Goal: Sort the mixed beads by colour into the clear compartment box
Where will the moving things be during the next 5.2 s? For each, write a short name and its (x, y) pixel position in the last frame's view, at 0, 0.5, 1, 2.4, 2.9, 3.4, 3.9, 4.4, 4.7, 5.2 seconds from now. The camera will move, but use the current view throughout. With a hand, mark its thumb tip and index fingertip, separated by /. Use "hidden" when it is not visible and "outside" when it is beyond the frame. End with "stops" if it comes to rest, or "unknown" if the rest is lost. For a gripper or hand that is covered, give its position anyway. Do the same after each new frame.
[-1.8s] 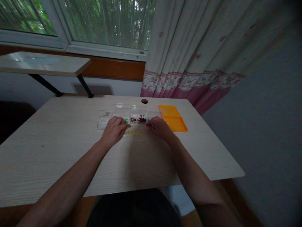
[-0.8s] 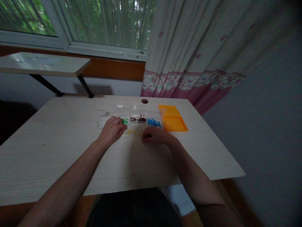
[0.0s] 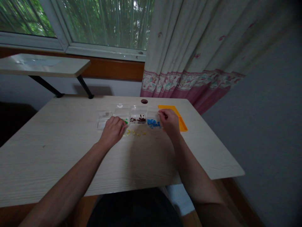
pale yellow bead: (159, 113) (167, 119) hidden hidden hidden hidden hidden hidden hidden hidden
pinch of yellow beads: hidden hidden hidden hidden hidden hidden (129, 131) (129, 130) (120, 121) (104, 117)
pinch of pale yellow beads: hidden hidden hidden hidden hidden hidden (137, 133) (139, 130) (149, 119) (165, 116)
left hand: (125, 126)/(124, 126) (115, 119)/(114, 119) (115, 118)/(113, 120) (129, 132)/(131, 129) (132, 136)/(131, 131) (133, 136)/(132, 132) (129, 133)/(129, 131) (129, 130)/(128, 131) (120, 121)/(119, 122) (103, 118)/(104, 117)
right hand: (161, 113)/(158, 113) (167, 116)/(168, 121) (161, 114)/(161, 117) (140, 136)/(139, 133) (139, 134)/(139, 133) (138, 136)/(137, 135) (138, 135)/(137, 134) (140, 132)/(139, 132) (150, 120)/(147, 120) (166, 115)/(164, 115)

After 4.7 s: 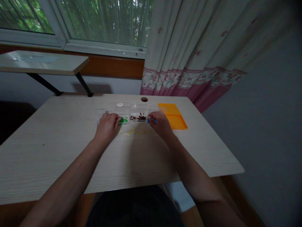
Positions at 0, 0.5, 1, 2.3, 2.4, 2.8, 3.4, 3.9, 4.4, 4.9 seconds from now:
pinch of yellow beads: (119, 119) (104, 115) (108, 120) stops
pinch of pale yellow beads: (149, 117) (165, 114) (168, 118) (167, 121) stops
left hand: (120, 119)/(119, 121) (103, 117)/(104, 116) (105, 120)/(104, 119) (128, 132)/(129, 133) (128, 132)/(129, 133) (131, 135)/(129, 133) (130, 134)/(130, 132) (127, 133)/(130, 132) stops
right hand: (150, 118)/(148, 118) (166, 113)/(165, 113) (170, 117)/(170, 119) (136, 134)/(133, 132) (134, 134)/(131, 132) (134, 134)/(130, 132) (134, 135)/(132, 133) (131, 138)/(129, 134) (134, 136)/(133, 135) (134, 137)/(132, 135)

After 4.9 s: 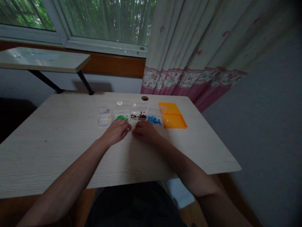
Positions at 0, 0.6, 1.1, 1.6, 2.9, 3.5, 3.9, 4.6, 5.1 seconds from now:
pinch of yellow beads: hidden (131, 128) (132, 127) (124, 119) (105, 118) hidden hidden hidden hidden
pinch of pale yellow beads: hidden (135, 131) (135, 130) (146, 118) (169, 117) hidden hidden hidden hidden
left hand: (128, 130)/(130, 130) (132, 131)/(130, 130) (132, 130)/(130, 130) (124, 120)/(122, 121) (105, 116)/(101, 118) (128, 130)/(127, 128) (120, 125)/(122, 122) (124, 127)/(126, 125) (126, 128)/(128, 126)
right hand: (134, 135)/(133, 133) (136, 133)/(135, 132) (136, 133)/(135, 133) (147, 119)/(146, 119) (170, 114)/(171, 115) (152, 123)/(153, 124) (141, 129)/(140, 127) (140, 129)/(139, 128) (137, 131)/(136, 130)

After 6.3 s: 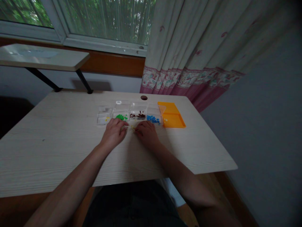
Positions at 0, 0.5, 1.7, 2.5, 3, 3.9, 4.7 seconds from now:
pinch of yellow beads: hidden hidden hidden (137, 131) (136, 130) (97, 113) (96, 114)
pinch of pale yellow beads: hidden hidden hidden (140, 126) (141, 126) (168, 119) (171, 118)
left hand: (125, 128)/(128, 126) (127, 129)/(129, 126) (136, 134)/(140, 131) (137, 134)/(137, 131) (135, 133)/(136, 132) (96, 111)/(95, 114) (96, 112)/(95, 115)
right hand: (136, 132)/(136, 130) (134, 132)/(134, 130) (142, 125)/(142, 125) (141, 125)/(141, 126) (141, 125)/(141, 125) (171, 118)/(171, 118) (173, 116)/(172, 116)

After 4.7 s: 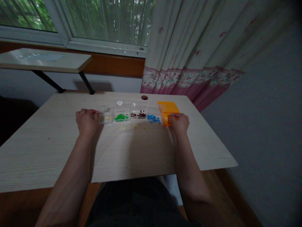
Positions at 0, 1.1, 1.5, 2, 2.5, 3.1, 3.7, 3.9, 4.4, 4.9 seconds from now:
pinch of yellow beads: hidden hidden hidden (131, 127) (116, 116) (100, 115) hidden hidden hidden hidden
pinch of pale yellow beads: hidden hidden hidden (138, 128) (160, 115) (171, 116) hidden hidden hidden hidden
left hand: (98, 112)/(97, 114) (129, 127)/(131, 124) (131, 129)/(133, 125) (131, 128)/(130, 128) (115, 115)/(114, 117) (99, 114)/(98, 116) (121, 120)/(122, 118) (128, 125)/(129, 123) (129, 126)/(131, 125) (133, 130)/(136, 126)
right hand: (173, 115)/(172, 115) (136, 129)/(133, 126) (138, 128)/(138, 127) (139, 128)/(139, 128) (161, 114)/(160, 115) (173, 115)/(172, 115) (146, 121)/(145, 122) (138, 126)/(137, 124) (134, 128)/(133, 128) (137, 130)/(138, 129)

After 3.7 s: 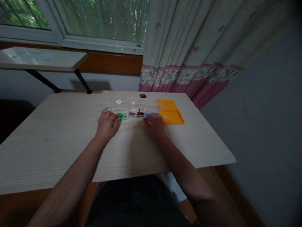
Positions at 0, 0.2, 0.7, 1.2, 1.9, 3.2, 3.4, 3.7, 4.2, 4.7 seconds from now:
pinch of yellow beads: hidden hidden hidden hidden (132, 127) (100, 115) (99, 115) hidden hidden hidden
pinch of pale yellow beads: hidden hidden hidden hidden (136, 128) (166, 117) (166, 115) hidden hidden hidden
left hand: (119, 119)/(120, 117) (126, 124)/(127, 122) (128, 125)/(129, 124) (131, 129)/(135, 125) (132, 128)/(131, 128) (100, 114)/(97, 117) (99, 114)/(97, 116) (111, 115)/(110, 116) (123, 126)/(123, 124) (133, 129)/(135, 125)
right hand: (145, 120)/(144, 120) (137, 125)/(135, 123) (133, 127)/(132, 126) (136, 128)/(137, 128) (137, 128)/(137, 127) (166, 115)/(166, 117) (168, 113)/(167, 114) (157, 113)/(155, 115) (138, 127)/(136, 126) (140, 125)/(135, 121)

